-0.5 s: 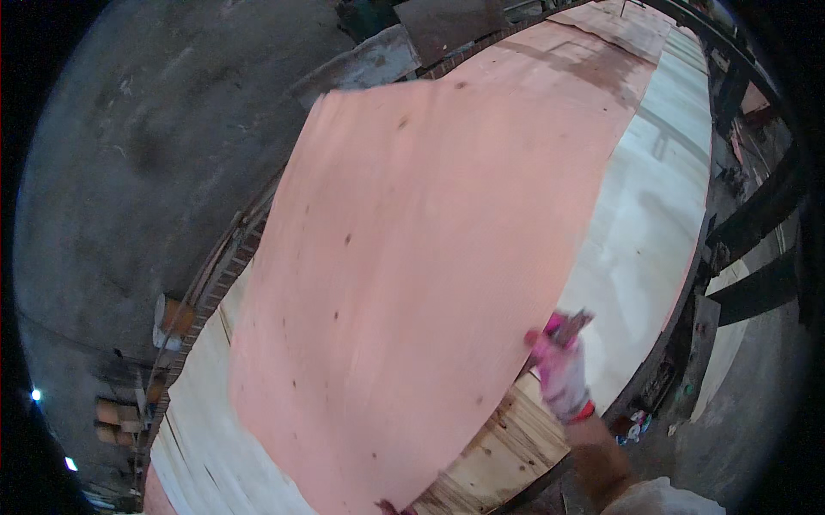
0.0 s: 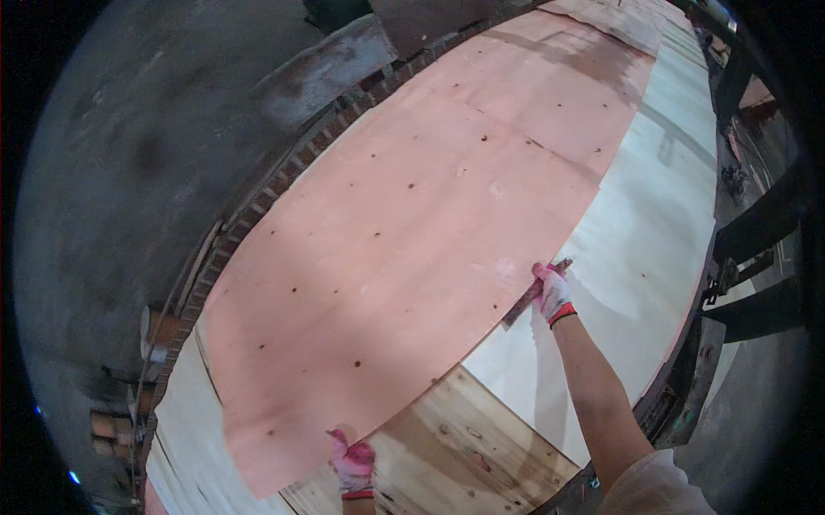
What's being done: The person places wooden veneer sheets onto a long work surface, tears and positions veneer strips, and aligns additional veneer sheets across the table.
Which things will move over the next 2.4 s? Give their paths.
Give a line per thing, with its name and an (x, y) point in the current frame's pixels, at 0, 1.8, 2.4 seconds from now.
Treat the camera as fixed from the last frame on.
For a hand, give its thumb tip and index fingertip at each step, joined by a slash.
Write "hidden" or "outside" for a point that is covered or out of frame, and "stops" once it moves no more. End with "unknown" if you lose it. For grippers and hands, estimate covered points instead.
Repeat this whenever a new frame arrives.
large pink veneer sheet: (380, 257) (336, 354) (336, 354)
long flat metal blade: (534, 294) (507, 476) outside
left hand: (337, 438)/(344, 433) outside outside
right hand: (538, 268)/(545, 265) (472, 453)/(470, 445) outside

